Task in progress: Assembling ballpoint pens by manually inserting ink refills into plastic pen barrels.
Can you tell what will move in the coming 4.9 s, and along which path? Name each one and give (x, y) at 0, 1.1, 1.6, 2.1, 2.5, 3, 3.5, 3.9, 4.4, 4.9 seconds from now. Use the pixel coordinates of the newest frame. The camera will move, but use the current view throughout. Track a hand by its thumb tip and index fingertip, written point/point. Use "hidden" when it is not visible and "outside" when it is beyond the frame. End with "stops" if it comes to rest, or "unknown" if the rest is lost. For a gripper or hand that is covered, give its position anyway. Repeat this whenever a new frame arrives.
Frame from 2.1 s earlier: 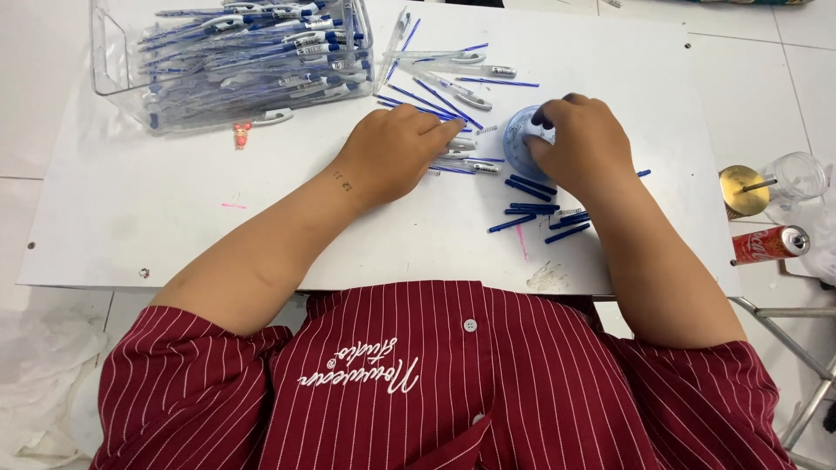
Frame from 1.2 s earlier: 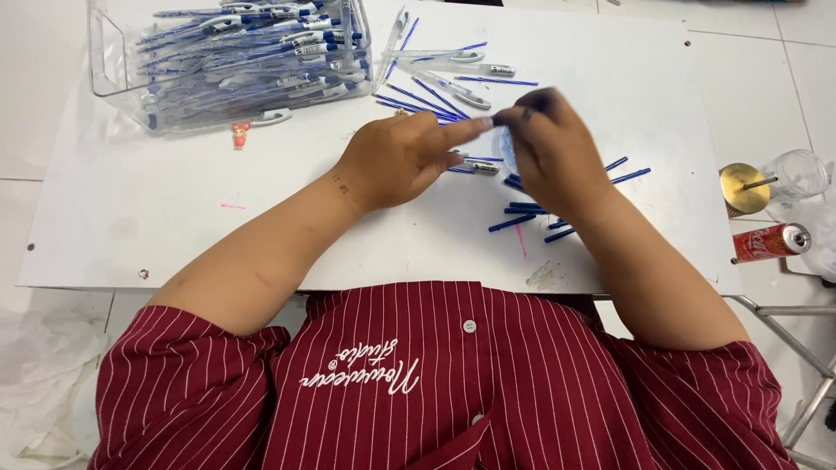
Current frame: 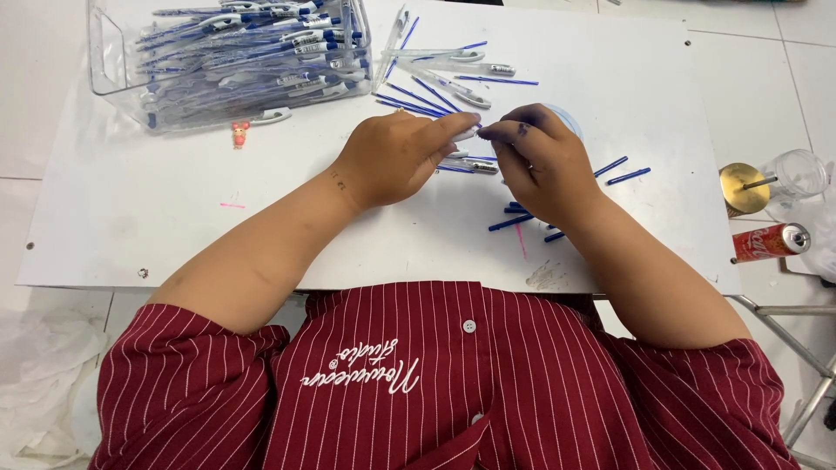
clear pen barrel with white clip: (468, 166) (454, 166) (456, 172) (438, 146) (443, 152) (449, 214) (442, 184) (444, 169) (456, 159) (462, 149)
dark blue pen plunger: hidden hidden hidden (509, 181) (495, 149) (496, 154) (501, 136) (491, 142) (483, 152) (488, 148)
small metal spring: (475, 131) (431, 215) stops
left hand: (449, 141)/(473, 116) (445, 129)/(461, 106) (441, 139)/(449, 126) (429, 157)/(435, 139) (445, 169)/(450, 141) (439, 243)/(454, 214) (433, 197)/(441, 186) (435, 176)/(442, 165) (467, 164)/(475, 140) (459, 151)/(478, 124)
right hand: (499, 135)/(486, 131) (476, 172)/(473, 155) (506, 171)/(505, 152) (514, 194)/(505, 176) (499, 153)/(496, 140) (502, 161)/(501, 152) (510, 138)/(504, 126) (493, 144)/(493, 132) (485, 149)/(484, 140) (483, 145)/(484, 138)

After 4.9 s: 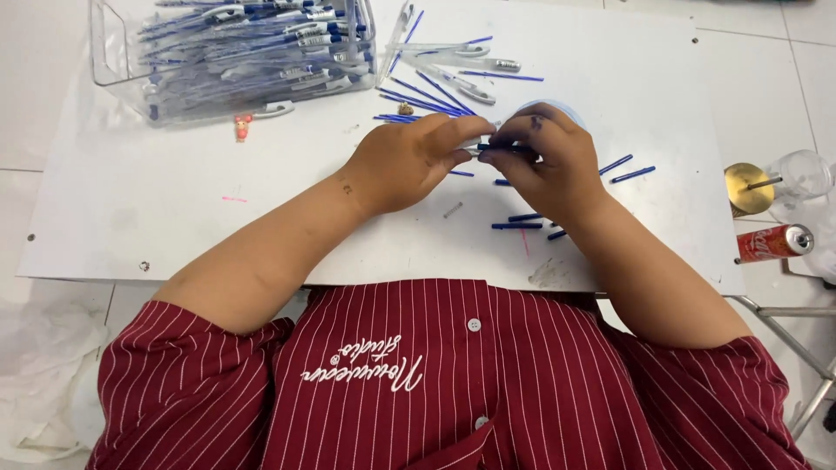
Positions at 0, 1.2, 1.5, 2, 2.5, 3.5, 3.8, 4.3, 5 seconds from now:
clear pen barrel with white clip: (468, 148) (470, 149) (466, 160) (458, 147) (455, 140) (479, 97) (483, 88) (478, 102) (456, 72)
dark blue pen plunger: (494, 148) (494, 145) (487, 154) (493, 140) (493, 129) (547, 91) (562, 79) (549, 93) (479, 161)
left hand: (465, 150)/(484, 123) (470, 159)/(484, 139) (467, 174)/(466, 157) (461, 150)/(464, 132) (458, 149)/(469, 131) (440, 107)/(445, 93) (434, 99)/(440, 91) (423, 101)/(425, 119) (414, 85)/(416, 84)
right hand: (489, 144)/(490, 137) (493, 145)/(495, 139) (479, 165)/(486, 146) (493, 137)/(494, 135) (507, 128)/(498, 123) (565, 88)/(552, 93) (590, 82)/(581, 72) (555, 99)/(552, 88) (513, 138)/(499, 123)

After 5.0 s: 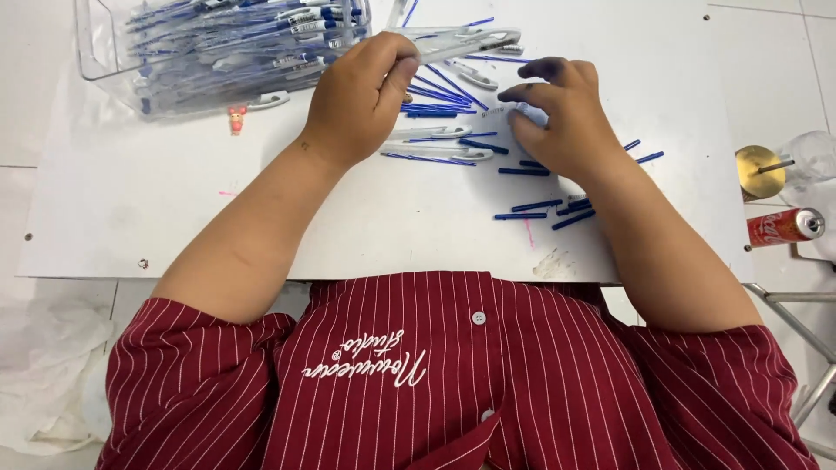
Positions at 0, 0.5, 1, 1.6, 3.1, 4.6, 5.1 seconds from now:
clear pen barrel with white clip: (457, 47) (466, 59) (430, 21) (458, 42) (462, 59) (484, 104) hidden
dark blue pen plunger: (483, 145) (483, 145) (483, 145) (483, 145) (492, 120) (534, 99) hidden
thin blue ink refill: (456, 86) (462, 92) (455, 100) (573, 33) (454, 67) (447, 109) hidden
left hand: (413, 63)/(414, 62) (420, 71)/(420, 70) (406, 63)/(418, 55) (416, 70)/(424, 70) (420, 75)/(420, 74) (440, 111)/(434, 110) (383, 35)/(391, 34)
right hand: (518, 119)/(502, 104) (491, 116)/(495, 110) (495, 113)/(495, 105) (668, 10)/outside (517, 129)/(509, 116) (542, 70)/(545, 124) (618, 32)/(587, 30)

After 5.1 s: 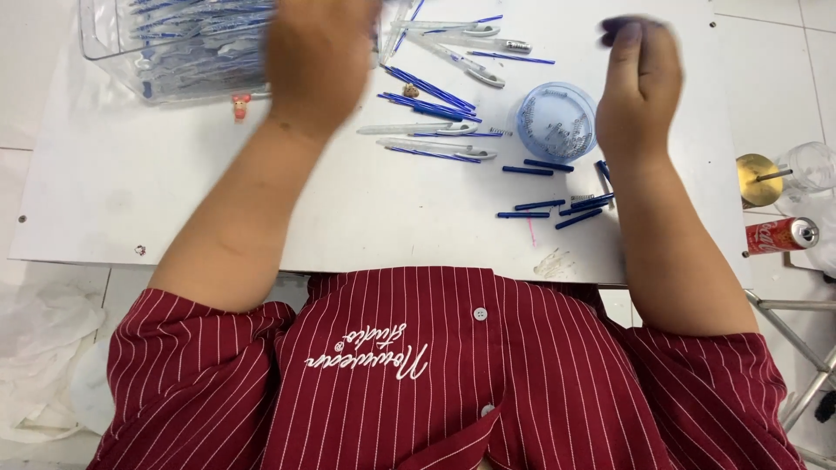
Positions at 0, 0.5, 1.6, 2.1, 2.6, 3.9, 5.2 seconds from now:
clear pen barrel with white clip: (421, 128) (421, 128) (447, 97) (451, 101) (453, 105) (461, 108) (444, 75)
thin blue ink refill: (511, 56) (511, 56) (505, 65) (510, 78) (507, 87) (492, 78) (501, 68)
left hand: (392, 24)/(400, 23) (432, 92)/(443, 55) (431, 98)/(440, 89) (435, 101)/(443, 90) (435, 106)/(445, 95) (444, 111)/(456, 96) (426, 81)/(439, 62)
right hand: (629, 32)/(597, 28) (562, 82)/(565, 68) (536, 80)/(533, 63) (543, 82)/(542, 75) (538, 100)/(537, 89) (497, 110)/(496, 102) (540, 73)/(533, 70)

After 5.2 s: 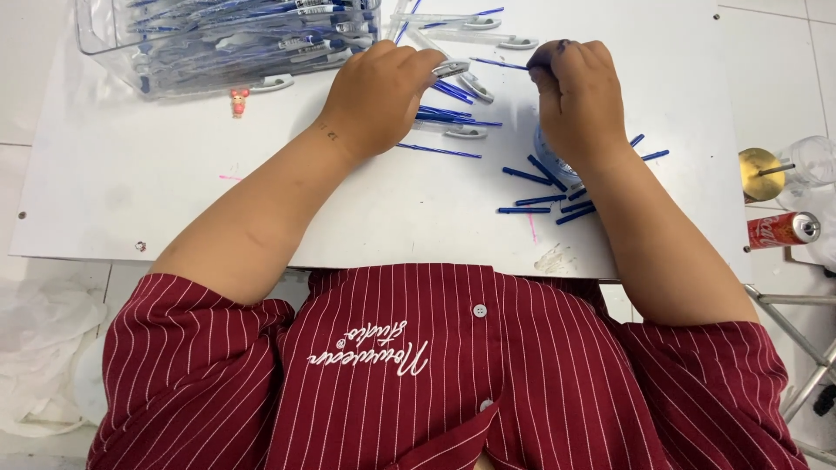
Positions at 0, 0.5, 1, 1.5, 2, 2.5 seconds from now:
clear pen barrel with white clip: (445, 69) (455, 92) (442, 39) (464, 87) (467, 91) (479, 108)
thin blue ink refill: (502, 64) (494, 89) hidden hidden hidden hidden
dark blue pen plunger: (528, 176) (528, 176) (528, 176) (519, 171) (520, 95) (514, 108)
left hand: (425, 76)/(438, 57) (435, 92)/(445, 82) (429, 54)/(429, 44) (447, 94)/(453, 80) (451, 92)/(464, 72) (463, 109)/(476, 91)
right hand: (541, 70)/(534, 66) (513, 84)/(512, 73) (567, 65)/(569, 56) (529, 175)/(520, 160) (525, 101)/(518, 89) (510, 112)/(517, 102)

